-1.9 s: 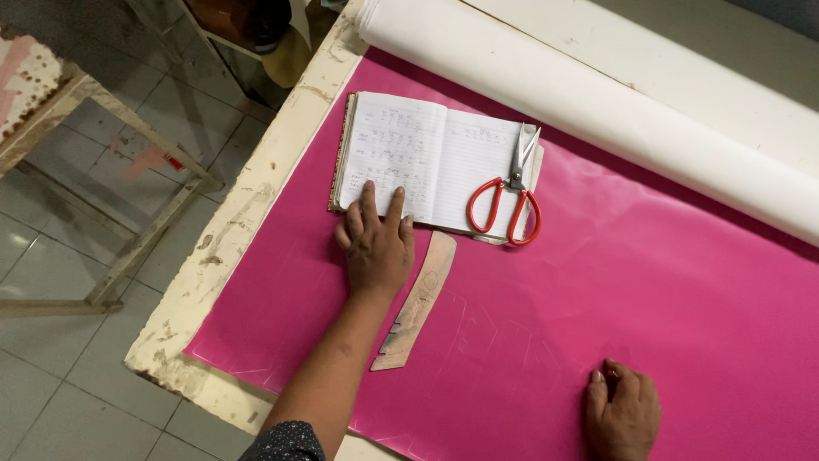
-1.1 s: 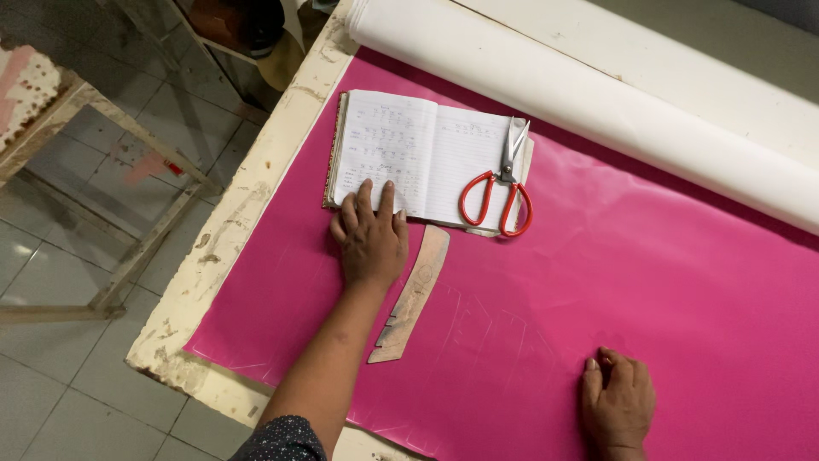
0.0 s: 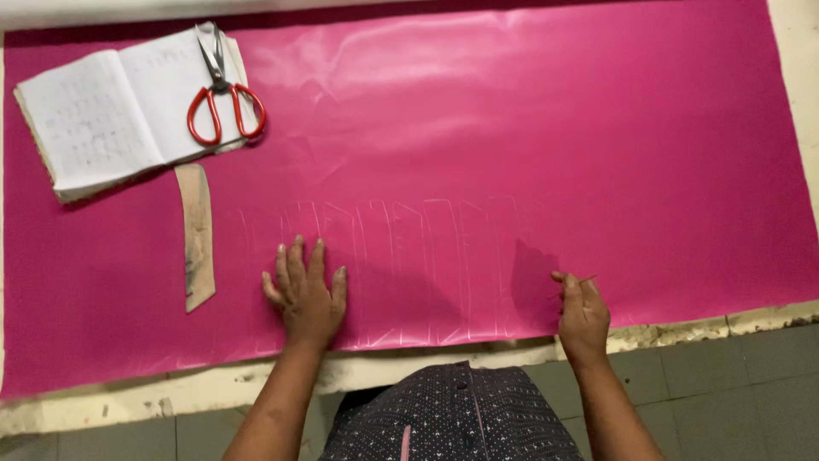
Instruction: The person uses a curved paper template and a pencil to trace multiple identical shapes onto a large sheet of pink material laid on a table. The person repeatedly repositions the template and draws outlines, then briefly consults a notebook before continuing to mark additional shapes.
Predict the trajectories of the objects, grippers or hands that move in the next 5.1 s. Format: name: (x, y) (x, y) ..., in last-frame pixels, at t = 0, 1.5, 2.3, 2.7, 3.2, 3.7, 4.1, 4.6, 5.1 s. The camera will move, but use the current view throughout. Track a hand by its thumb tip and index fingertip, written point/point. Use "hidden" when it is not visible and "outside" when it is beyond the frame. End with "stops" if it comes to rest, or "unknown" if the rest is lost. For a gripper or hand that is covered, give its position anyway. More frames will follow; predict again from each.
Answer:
thin marking pencil: (582, 279) (450, 344) (470, 209) (476, 218) (527, 329) (514, 347) (542, 259) (526, 211) (578, 298)
left hand: (342, 269)/(317, 239) (394, 344)/(361, 302) (393, 343)/(361, 303) (392, 343)/(360, 302) (412, 312)/(387, 267) (417, 309)/(398, 264) stops
right hand: (569, 281)/(552, 282) (428, 345)/(432, 340) (450, 206)/(456, 204) (457, 217)/(461, 217) (501, 327)/(505, 327) (496, 345)/(501, 347) (522, 253)/(525, 253) (513, 205)/(516, 206) (557, 292)/(562, 293)

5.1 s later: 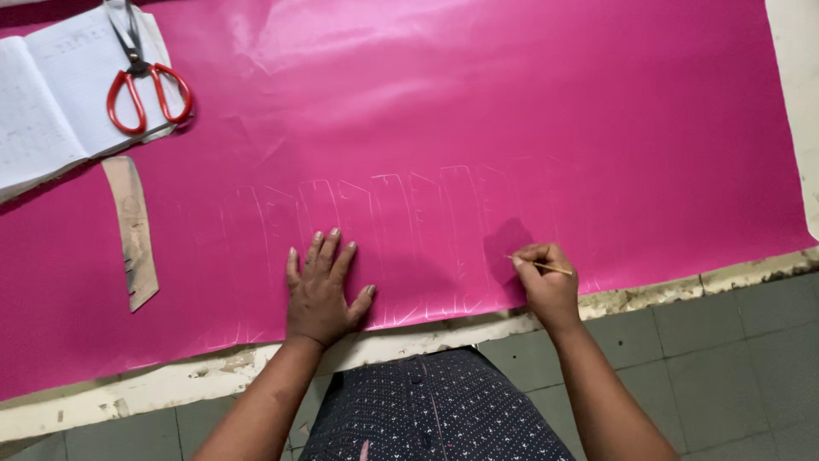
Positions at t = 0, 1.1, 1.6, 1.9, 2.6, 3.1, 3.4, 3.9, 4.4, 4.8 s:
thin marking pencil: (541, 265) (563, 239) (547, 169) (557, 184) (607, 305) (637, 294) (618, 178) (604, 165) (677, 270) (660, 299)
left hand: (370, 286)/(349, 240) (366, 286)/(346, 241) (364, 287)/(345, 243) (366, 286)/(344, 242) (362, 291)/(341, 247) (360, 290)/(339, 245) (362, 289)/(341, 245) (363, 289)/(341, 245) (358, 291)/(337, 246) (353, 291)/(331, 247)
right hand: (520, 260)/(525, 261) (542, 235)/(547, 237) (531, 163)/(536, 165) (538, 181)/(542, 184) (582, 299)/(587, 298) (606, 285)/(611, 287) (598, 170)/(601, 170) (589, 159)/(593, 163) (655, 260)/(659, 259) (635, 290)/(641, 290)

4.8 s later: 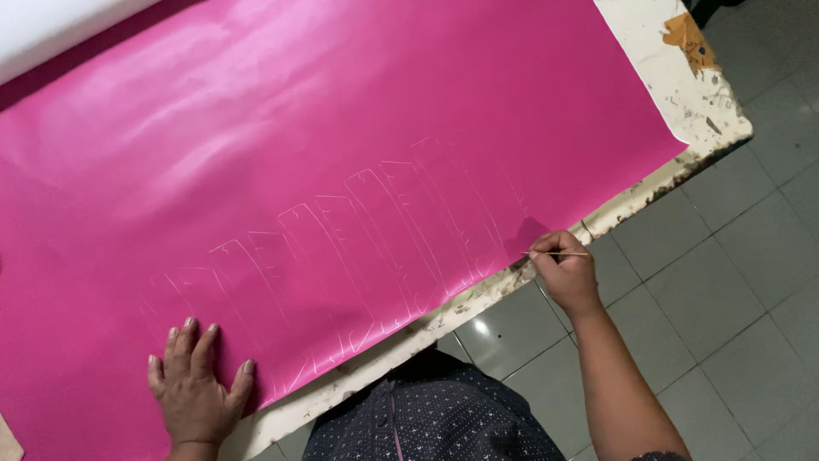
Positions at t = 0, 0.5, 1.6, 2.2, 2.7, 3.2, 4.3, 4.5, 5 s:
tan curved paper template with dark smudges: (6, 444) (6, 444) (6, 444) (6, 444) (6, 444) (36, 353) (61, 352) stops
thin marking pencil: (558, 254) (570, 249) (528, 116) hidden hidden hidden hidden hidden hidden
left hand: (248, 363)/(209, 327) (248, 363)/(210, 327) (253, 360)/(214, 323) (251, 344)/(210, 307) (77, 373)/(43, 366) (84, 384)/(63, 370) outside outside outside
right hand: (533, 252)/(538, 251) (544, 247)/(547, 247) (510, 113)/(512, 114) (298, 265)/(285, 243) (276, 287)/(266, 237) (290, 282)/(282, 231) (169, 316)/(137, 259) (161, 331)/(130, 278) (162, 331)/(134, 277)

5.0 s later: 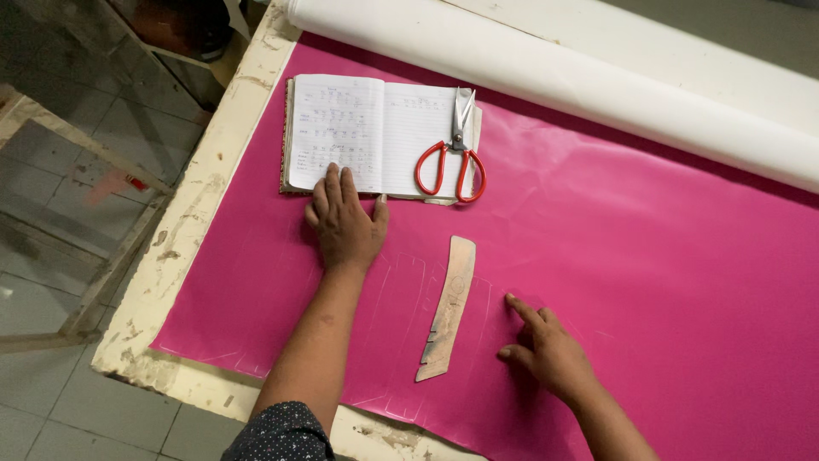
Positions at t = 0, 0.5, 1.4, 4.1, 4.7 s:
pale pink notched paper template with red writing: hidden hidden hidden outside (244, 197)
left hand: (382, 200)/(342, 169) (390, 202)/(347, 161) (350, 382)/(333, 339) outside outside
right hand: (501, 354)/(512, 296) (508, 378)/(511, 318) (503, 364)/(515, 328) (265, 259)/(282, 264) (229, 207)/(244, 219)

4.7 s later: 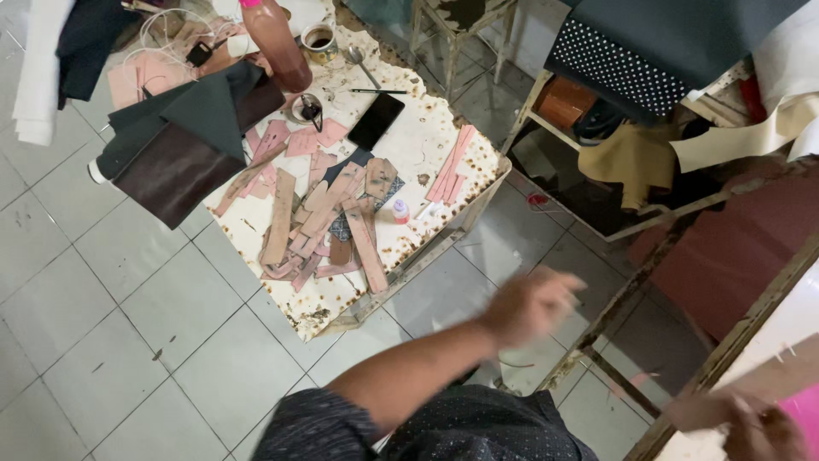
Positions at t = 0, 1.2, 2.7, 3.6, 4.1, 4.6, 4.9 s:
pale pink notched paper template with red writing: (768, 383) outside outside outside outside outside outside
left hand: (559, 298)/(570, 287) (474, 243)/(472, 224) outside outside outside outside outside
right hand: (744, 384)/(737, 392) outside outside outside outside outside outside

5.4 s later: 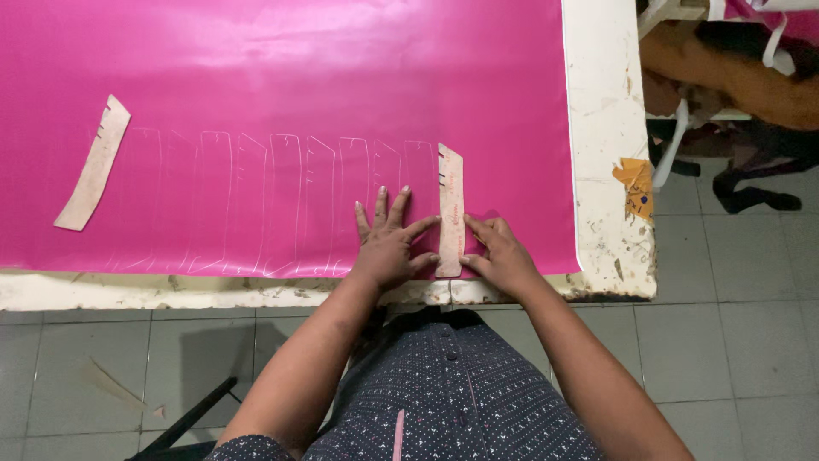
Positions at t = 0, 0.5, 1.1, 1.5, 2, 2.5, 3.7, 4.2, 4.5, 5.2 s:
thin marking pencil: hidden hidden hidden hidden (475, 236) (449, 220) (452, 164) (448, 149) (453, 144) (478, 149)
left hand: (438, 261)/(438, 221) (429, 251)/(439, 221) (438, 260)/(440, 220) (439, 261)/(439, 221) (439, 255)/(450, 224) (474, 270)/(467, 244) (475, 246)/(468, 238) (475, 243)/(468, 227) (470, 236)/(456, 207) (463, 245)/(461, 234)
right hand: (462, 259)/(467, 214) (462, 260)/(467, 215) (461, 259)/(466, 216) (462, 260)/(468, 216) (464, 260)/(467, 216) (446, 209)/(450, 206) (452, 163)/(455, 161) (445, 143)/(450, 141) (447, 139)/(452, 138) (473, 142)/(476, 142)

